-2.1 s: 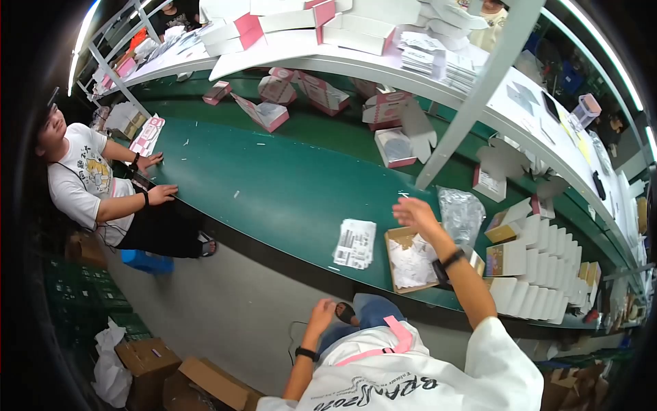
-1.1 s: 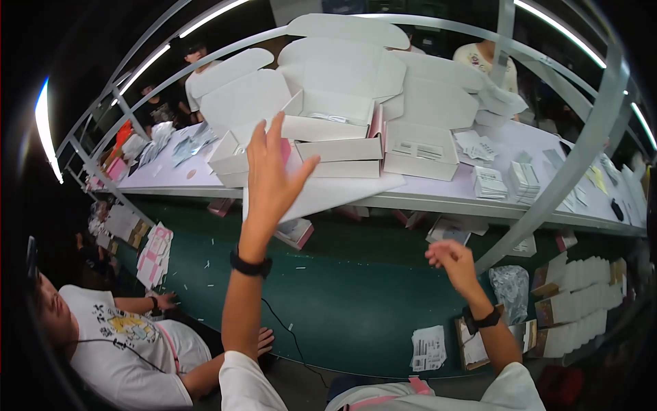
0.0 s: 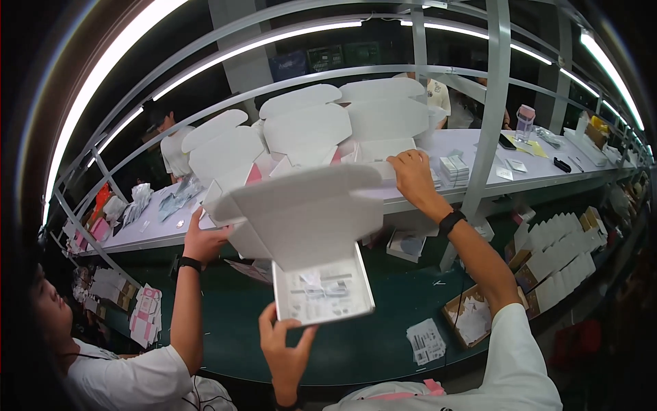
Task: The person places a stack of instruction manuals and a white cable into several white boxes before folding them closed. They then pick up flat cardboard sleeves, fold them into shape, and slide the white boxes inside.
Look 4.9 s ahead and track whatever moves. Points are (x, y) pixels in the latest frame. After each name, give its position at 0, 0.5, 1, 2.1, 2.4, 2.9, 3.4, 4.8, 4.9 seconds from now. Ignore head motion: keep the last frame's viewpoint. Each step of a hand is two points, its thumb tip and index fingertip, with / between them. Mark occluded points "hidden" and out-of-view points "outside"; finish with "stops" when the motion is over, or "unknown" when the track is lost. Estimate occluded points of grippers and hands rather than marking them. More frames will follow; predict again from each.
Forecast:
pink and white lidded box: (320, 279) (340, 341) (342, 298) (334, 263) (330, 269) (341, 297) (350, 324) (374, 328) (374, 328)
pink and white lidded box: (388, 159) (421, 196) (426, 309) (396, 298) (407, 288) (410, 278) (397, 312) (404, 298) (404, 298)
left hand: (312, 328)/(297, 325) (342, 363)/(334, 365) (337, 321)/(333, 321) (357, 291)/(346, 282) (344, 288)/(339, 285) (354, 319)/(350, 320) (377, 326)/(367, 335) (373, 292)/(375, 288) (356, 270)/(357, 263)
right hand: (401, 168)/(393, 159) (447, 222)/(441, 213) (449, 332)/(442, 327) (407, 320)/(403, 317) (417, 308)/(413, 304) (422, 300)/(418, 295) (406, 336)/(401, 331) (456, 342)/(453, 340) (451, 341)/(448, 339)

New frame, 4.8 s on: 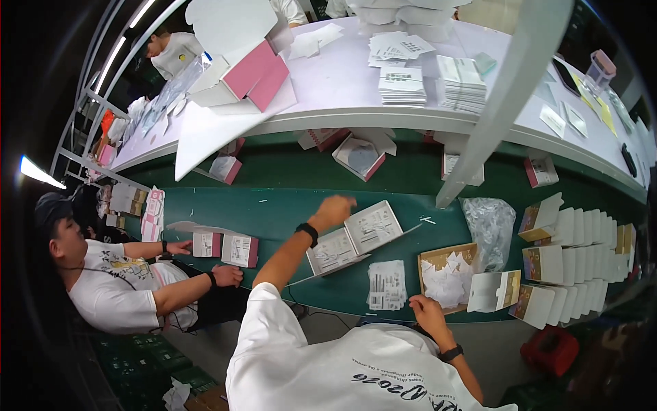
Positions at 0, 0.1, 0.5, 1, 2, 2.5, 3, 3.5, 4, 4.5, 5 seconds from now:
pink and white lidded box: (331, 254) (331, 254) (331, 254) (331, 254) (338, 282) (445, 274) (461, 241) (481, 181) (459, 177) (474, 173) (481, 178)
pink and white lidded box: (374, 228) (374, 228) (374, 228) (375, 232) (406, 259) (525, 257) (521, 177) (546, 169) (551, 181) (545, 171) (545, 171)
left hand: (345, 209)/(350, 204) (329, 180)/(332, 170) (316, 145)/(314, 139) (296, 236)/(296, 233) (317, 305)/(313, 285) (421, 309)/(414, 287) (449, 274)/(433, 259) (463, 189)/(458, 186) (437, 174)/(438, 175) (474, 138)/(463, 136) (498, 139)/(488, 135)
right hand: (415, 304)/(413, 300) (409, 301)/(408, 296) (403, 289)/(406, 282) (431, 229)/(427, 230) (464, 265)/(441, 270) (579, 266)/(553, 268) (568, 182)/(557, 184) (585, 170)/(578, 169) (574, 184)/(568, 184) (586, 177)/(582, 179) (582, 178)/(578, 176)

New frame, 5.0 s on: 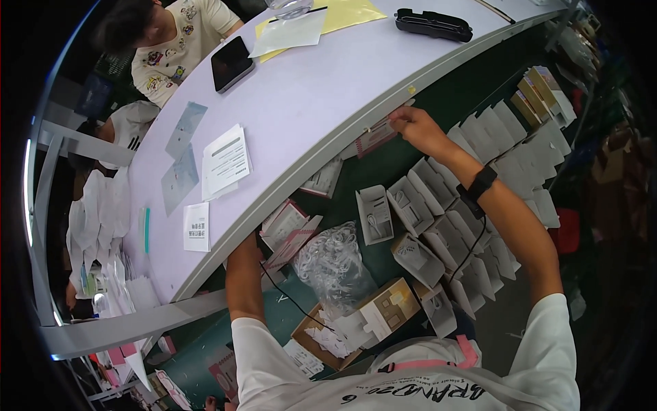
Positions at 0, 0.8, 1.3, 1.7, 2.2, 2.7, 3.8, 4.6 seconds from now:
pink and white lidded box: (289, 230) (294, 230) (297, 239) (272, 267) stops
open gold and white carton: (380, 313) (380, 313) (380, 313) (380, 313) (380, 313) (380, 313) (380, 313) (392, 298)
left hand: (272, 182)/(268, 179) (283, 245)/(284, 238) (315, 252)/(311, 241) (325, 383)/(318, 380) (291, 395)/(272, 394) (267, 372)/(250, 366) (240, 366)/(232, 362) (317, 349)/(296, 352)
right hand: (394, 123)/(391, 119) (392, 338)/(380, 328) (416, 376)/(407, 372) (298, 293)/(296, 289) (221, 239)/(221, 232) (259, 192)/(266, 184) (310, 301)/(317, 286) (404, 307)/(408, 298)

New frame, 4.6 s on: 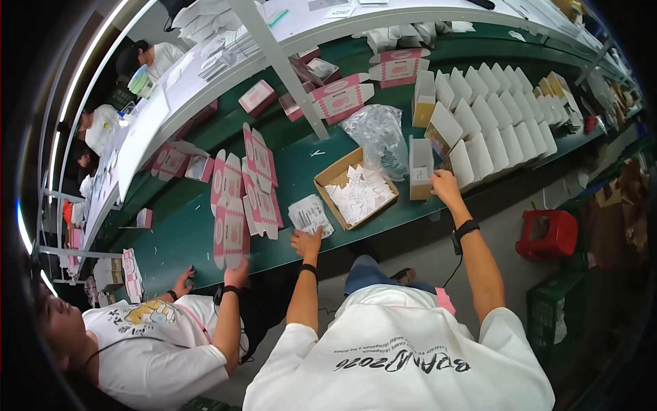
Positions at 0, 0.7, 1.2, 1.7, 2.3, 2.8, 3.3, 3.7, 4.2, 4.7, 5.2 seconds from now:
open gold and white carton: (421, 169) (425, 173) (425, 173) (425, 173) (417, 177) (406, 186) (370, 196) hidden hidden hidden hidden
left hand: (321, 231)/(297, 231) (312, 229)/(303, 201) (314, 229)/(308, 206) (423, 208)/(401, 184) (430, 201)/(405, 193) (427, 214)/(418, 204) (411, 226)/(408, 224) (519, 204)/(513, 201) (570, 115)/(560, 112) (539, 108)/(536, 113) (547, 106)/(540, 112)
right hand: (430, 176)/(433, 176) (417, 243)/(413, 245) (430, 248)/(425, 248) (452, 316)/(450, 318) (501, 258)/(498, 259) (511, 230)/(506, 231) (530, 173)/(530, 167) (560, 201)/(556, 201) (581, 165)/(577, 164) (567, 102)/(561, 104) (569, 107)/(566, 106)

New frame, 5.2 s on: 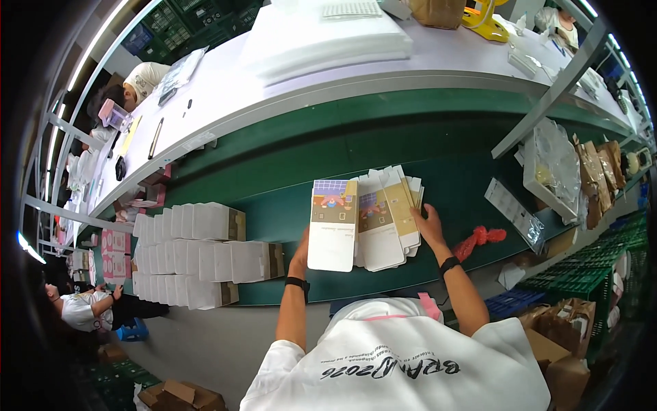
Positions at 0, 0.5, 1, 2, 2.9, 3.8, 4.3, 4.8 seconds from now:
stack of flat printed cartons: (365, 221) (419, 215) (446, 213) stops
open gold and white carton: (267, 261) (267, 261) (267, 261) (273, 260) (249, 213) (247, 215) (256, 212) (253, 236)
open gold and white carton: (244, 261) (244, 261) (244, 261) (244, 261) (244, 261) (244, 261) (244, 261) (227, 255)
open gold and white carton: (223, 261) (223, 261) (223, 261) (215, 265) (229, 300) (200, 290) stops
gold and purple printed folding carton: (334, 224) (407, 216) (447, 209) hidden hidden hidden hidden hidden
left hand: (314, 224)/(324, 224) (379, 218)/(368, 221) (394, 220)/(382, 223) (267, 283)/(245, 282) (275, 312)/(270, 312) (269, 274)/(268, 270) (244, 279)/(243, 271) (220, 266)/(218, 254)
right hand: (410, 211)/(419, 204) (452, 211)/(453, 203) (482, 195)/(487, 186) (278, 251)/(287, 241) (259, 220)/(270, 222) (248, 217)/(260, 213) (262, 210)/(266, 206) (246, 204)/(248, 201)

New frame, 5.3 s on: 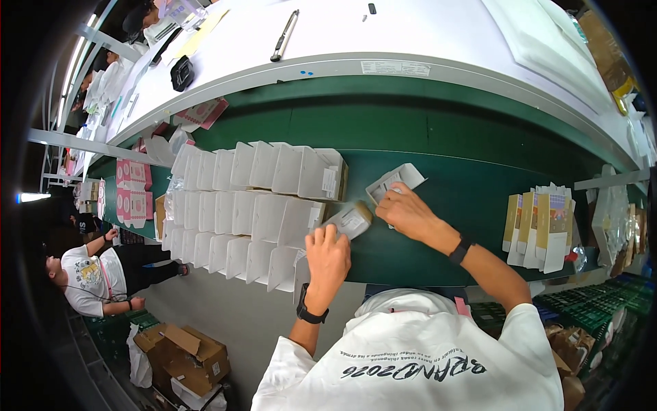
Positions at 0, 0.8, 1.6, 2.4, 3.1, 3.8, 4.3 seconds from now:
open gold and white carton: (394, 186) (352, 176) stops
open gold and white carton: (304, 271) (324, 277) (326, 269) stops
gold and purple printed folding carton: hidden (553, 230) (553, 230) (551, 239) (421, 189) (441, 191) (441, 191)
gold and purple printed folding carton: hidden hidden hidden hidden (520, 226) (464, 242) (371, 203)
gold and purple printed folding carton: hidden hidden hidden hidden hidden (534, 236) (517, 229)
left hand: (346, 238)/(343, 236) (312, 292)/(303, 283) (310, 285)/(307, 290) (516, 220)/(505, 216) (388, 199)/(410, 200) (456, 260)/(451, 236) (395, 221)/(368, 221)
right hand: (389, 219)/(387, 215) (394, 225)/(389, 224) (474, 255)/(469, 252) (542, 240)/(539, 229) (519, 247)/(521, 245) (498, 239)/(491, 236) (513, 246)/(523, 243)

